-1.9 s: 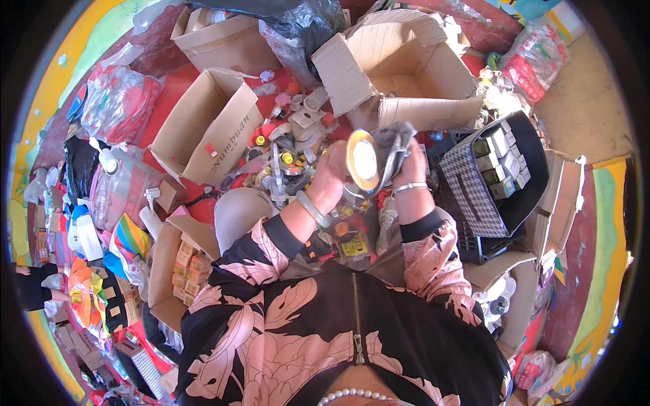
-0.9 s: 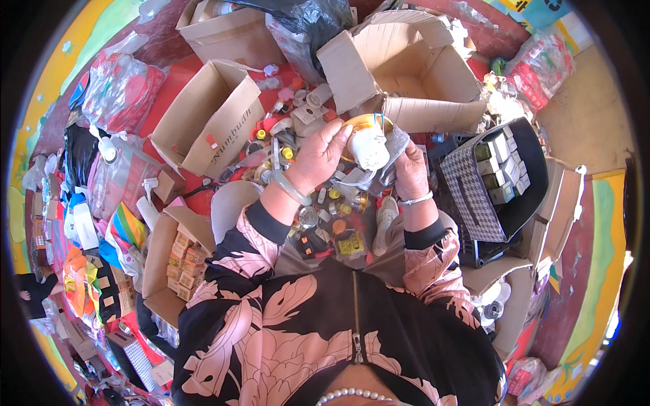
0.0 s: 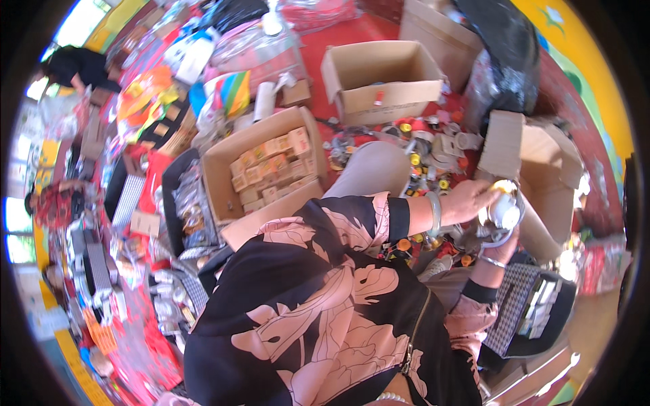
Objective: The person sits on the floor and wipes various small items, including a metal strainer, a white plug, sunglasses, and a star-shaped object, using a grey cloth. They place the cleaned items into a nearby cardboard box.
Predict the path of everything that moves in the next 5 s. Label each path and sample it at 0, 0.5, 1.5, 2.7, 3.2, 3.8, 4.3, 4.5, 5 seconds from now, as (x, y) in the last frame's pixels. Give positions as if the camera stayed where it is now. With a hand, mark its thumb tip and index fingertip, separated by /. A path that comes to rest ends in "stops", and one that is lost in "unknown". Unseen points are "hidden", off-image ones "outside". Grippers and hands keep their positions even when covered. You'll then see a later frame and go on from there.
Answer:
gold-rimmed downlight: (503, 206) (436, 224) (424, 210) (453, 137) (470, 254) (489, 269) (507, 265) (502, 291) (503, 278)
grey cloth: (505, 225) (460, 207) (449, 244) (464, 172) (497, 242) (472, 298) (474, 310) (482, 313) (476, 304)
left hand: (493, 189)/(488, 196) (426, 198)/(433, 206) (405, 187)/(415, 199) (429, 104)/(457, 115) (472, 228)/(464, 228) (497, 241)/(504, 245) (496, 256)/(504, 253) (485, 287)/(496, 283) (490, 279)/(497, 277)
right hand: (512, 214)/(505, 201) (462, 201)/(455, 192) (457, 229)/(458, 212) (464, 167)/(464, 153) (489, 253)/(488, 237) (483, 300)/(489, 284) (498, 317)/(501, 301) (492, 308)/(500, 298) (478, 307)/(478, 293)

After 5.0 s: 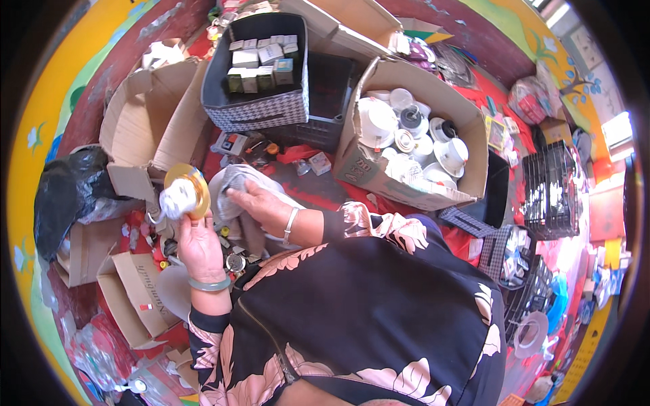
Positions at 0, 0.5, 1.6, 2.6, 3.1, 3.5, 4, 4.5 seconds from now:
gold-rimmed downlight: (185, 195) (231, 185) (446, 122) (428, 52) (366, 24) (371, 18) (370, 14) (427, 52)
grey cloth: (234, 193) (265, 183) (245, 210) (271, 191) (269, 185) (268, 191) hidden hidden
left hand: (187, 217)/(190, 199) (222, 194)/(230, 181) (224, 172)/(226, 191) (274, 170)/(267, 189) (278, 172)/(271, 188) (276, 177)/(269, 190) (270, 189)/(263, 197) (274, 184)/(266, 192)
right hand: (230, 195)/(227, 191) (257, 190)/(253, 165) (452, 131)/(451, 132) (429, 59)/(426, 61) (367, 30)/(366, 30) (378, 25)/(378, 29) (372, 20)/(371, 23) (430, 55)/(432, 58)

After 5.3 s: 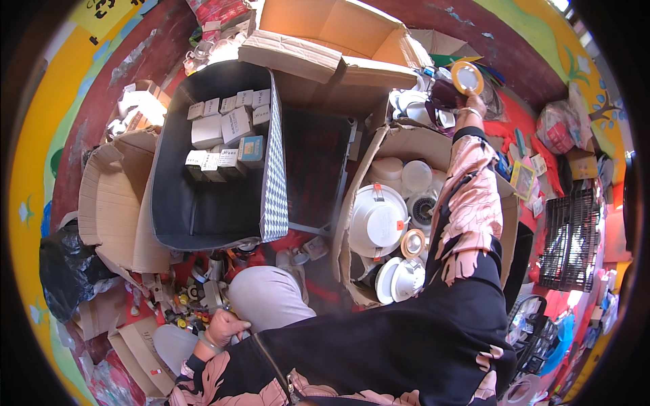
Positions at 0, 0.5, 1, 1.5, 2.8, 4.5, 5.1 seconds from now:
gold-rimmed downlight: (467, 78) hidden (582, 215) (505, 271) (452, 135) (455, 125) (455, 125)
grey cloth: hidden (243, 339) (244, 335) (245, 338) hidden (262, 326) (265, 315)
purple shoulder bag: (445, 93) (605, 153) (551, 232) (477, 292) (424, 268) stops
small copper downlight: (412, 244) (412, 244) (412, 244) (412, 244) (412, 244) (440, 214) (496, 125)
left hand: (246, 322)/(242, 332) (241, 319)/(234, 332) (237, 312)/(233, 327) (238, 319)/(236, 332) (246, 293)/(241, 301) (251, 312)/(246, 318) (255, 301)/(252, 306)
right hand: (470, 88)/(471, 91) (614, 164)/(616, 164) unknown

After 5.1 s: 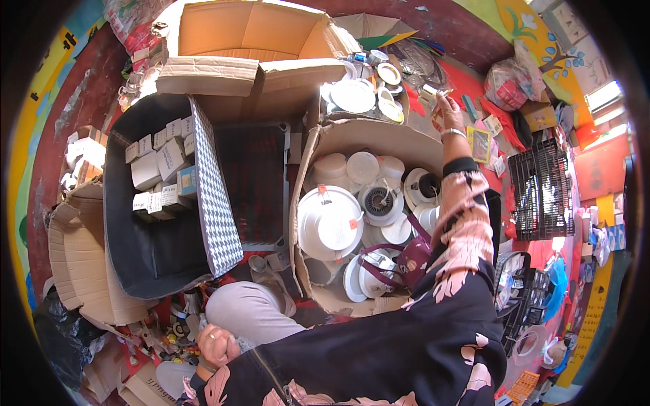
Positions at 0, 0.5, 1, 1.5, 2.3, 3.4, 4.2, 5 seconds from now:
grey cloth: (242, 345) (238, 340) (234, 335) (230, 330) outside (152, 359) (153, 341) (141, 365)
small copper downlight: (435, 96) (406, 98) (408, 103) hidden hidden hidden hidden hidden
white downlight with silver fins: hidden hidden hidden hidden hidden (227, 364) hidden outside
left hand: (228, 334)/(227, 339) (226, 318)/(225, 323) (226, 313)/(225, 317) (241, 327)/(239, 329) outside (198, 369)/(200, 369) (239, 348)/(233, 345) outside
right hand: (438, 93)/(441, 95) (398, 99)/(411, 93) (399, 114)/(401, 103) (391, 82)/(387, 66) outside (109, 344)/(114, 348) (158, 345)/(143, 333) (136, 367)/(127, 363)

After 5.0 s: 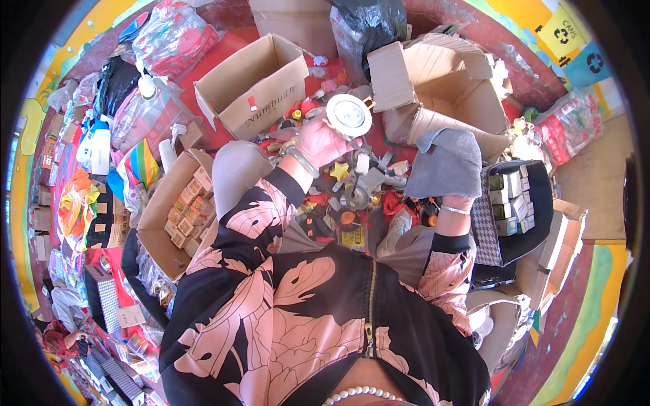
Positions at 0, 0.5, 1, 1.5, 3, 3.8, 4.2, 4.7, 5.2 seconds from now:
grey cloth: (446, 164) (444, 145) (402, 155) (434, 150) (446, 150) (427, 152) (435, 153) (412, 151) (428, 156)
white downlight with silver fins: (348, 115) (364, 117) (384, 145) (391, 150) (389, 143) (390, 128) (392, 127) (385, 130) (410, 142)
left hand: (335, 112)/(360, 108) (353, 93)/(380, 101) (384, 133)/(398, 144) (380, 135)/(395, 137) (375, 122)/(392, 131) (382, 117)/(392, 122) (399, 143)/(389, 116) (398, 149)/(386, 116) (401, 151)/(409, 140)
right hand: (438, 151)/(444, 141) (429, 124)/(440, 105) (380, 141)/(381, 128) (442, 123)/(439, 129) (463, 128)/(453, 118) (411, 136)/(420, 123) (414, 136)/(421, 137) (387, 146)/(390, 123) (429, 127)/(416, 122)

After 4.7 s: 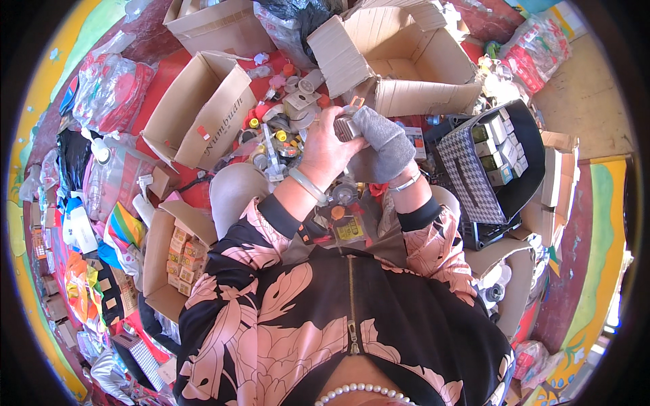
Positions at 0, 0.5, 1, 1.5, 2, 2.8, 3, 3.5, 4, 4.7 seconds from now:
grey cloth: (384, 142) (403, 138) (397, 136) (403, 138) (390, 136) (417, 129) (403, 142) (406, 144) (379, 142) (397, 137)
white downlight with silver fins: (347, 126) (378, 130) (364, 115) (378, 141) (362, 125) (346, 121) (352, 115) (363, 134) (335, 123) (346, 120)
left hand: (367, 141)/(343, 109) (372, 145)/(377, 128) (355, 126)/(362, 119) (373, 149)/(378, 133) (360, 137)/(360, 125) (317, 113)/(341, 101) (330, 112)/(345, 92) (343, 113)/(360, 120) (311, 99)/(333, 98) (319, 98)/(333, 93)
right hand: (355, 144)/(350, 119) (395, 105)/(380, 104) (399, 99)/(378, 102) (390, 109)/(380, 109) (368, 130)/(364, 113) (409, 109)/(405, 100) (376, 120)/(372, 106) (375, 136)/(374, 116) (348, 136)/(342, 109) (362, 139)/(368, 111)

